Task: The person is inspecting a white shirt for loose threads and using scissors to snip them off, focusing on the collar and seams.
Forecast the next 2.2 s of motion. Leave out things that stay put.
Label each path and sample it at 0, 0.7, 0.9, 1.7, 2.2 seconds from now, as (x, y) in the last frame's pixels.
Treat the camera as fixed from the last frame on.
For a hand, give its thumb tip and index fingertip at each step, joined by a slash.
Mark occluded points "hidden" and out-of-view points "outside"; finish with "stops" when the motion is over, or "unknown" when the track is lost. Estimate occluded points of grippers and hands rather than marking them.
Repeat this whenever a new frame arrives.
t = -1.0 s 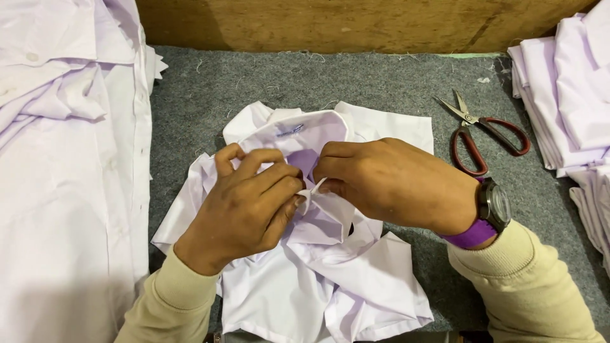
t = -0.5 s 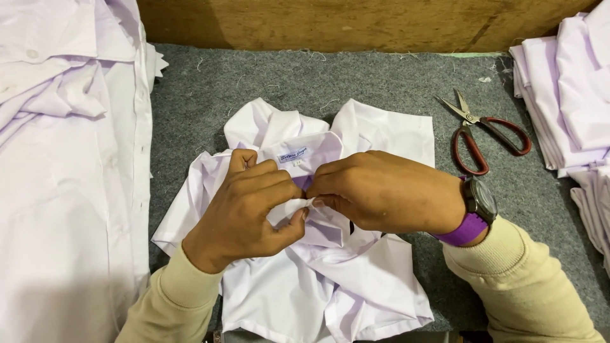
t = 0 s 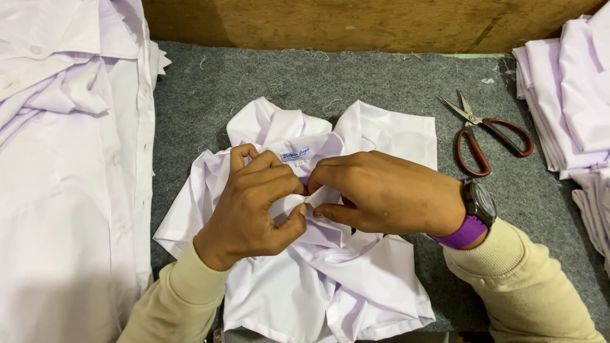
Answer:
left hand: (302, 208)/(296, 202) (302, 207)/(294, 212) (310, 203)/(303, 209) (319, 215)/(312, 201) (317, 214)/(296, 212)
right hand: (319, 216)/(314, 197) (321, 218)/(308, 200) (323, 209)/(325, 208) (326, 203)/(327, 202) (327, 213)/(328, 216)

